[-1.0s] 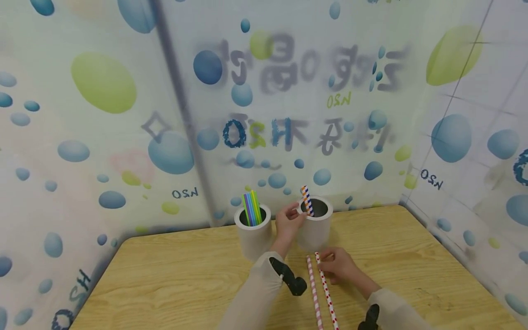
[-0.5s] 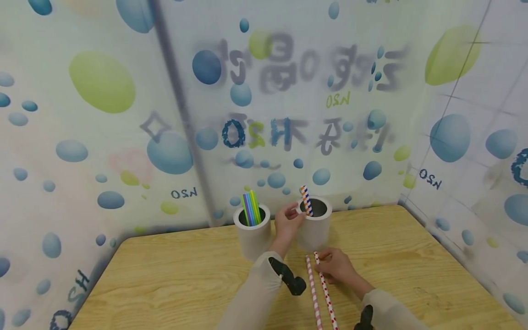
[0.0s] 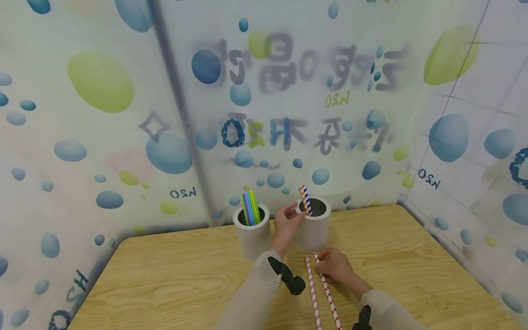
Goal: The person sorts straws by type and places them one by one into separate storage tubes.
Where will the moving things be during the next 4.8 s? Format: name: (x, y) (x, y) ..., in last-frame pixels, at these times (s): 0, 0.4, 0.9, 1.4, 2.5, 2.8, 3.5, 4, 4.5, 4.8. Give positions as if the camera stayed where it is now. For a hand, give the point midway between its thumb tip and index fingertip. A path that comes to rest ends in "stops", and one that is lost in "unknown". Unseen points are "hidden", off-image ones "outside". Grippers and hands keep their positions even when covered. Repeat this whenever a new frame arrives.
white paper straw with red hearts: (328, 291) (329, 291) (331, 289) (332, 279) (336, 249) (333, 233) (327, 194) (323, 176) (318, 186) (315, 192)
right hand: (313, 264) (314, 265) (315, 261) (315, 248) (325, 218) (325, 204) (320, 167) (318, 151) (311, 165) (309, 177)

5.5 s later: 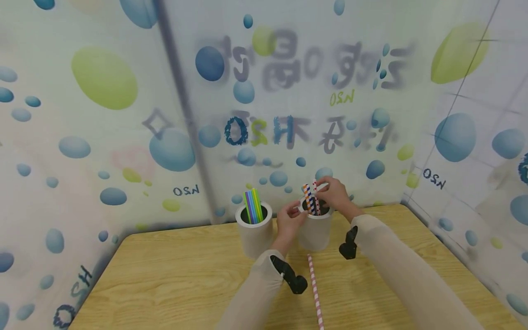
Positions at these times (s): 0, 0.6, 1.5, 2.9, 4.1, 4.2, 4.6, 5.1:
right hand: (312, 190) (309, 193) (311, 195) (317, 241) (306, 263) stops

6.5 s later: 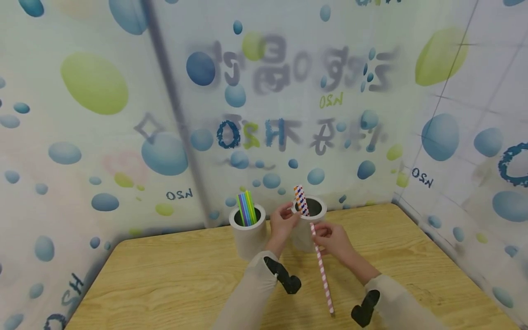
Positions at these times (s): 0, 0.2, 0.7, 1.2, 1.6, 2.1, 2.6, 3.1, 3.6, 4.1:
pink and white striped paper straw: (322, 269) (323, 259) (323, 235) (321, 208) (321, 194) (319, 179) (316, 183) (314, 194) (310, 198) (309, 200)
right hand: (308, 233) (312, 225) (314, 203) (314, 180) (317, 165) (318, 152) (311, 160) (308, 180) (306, 190) (304, 192)

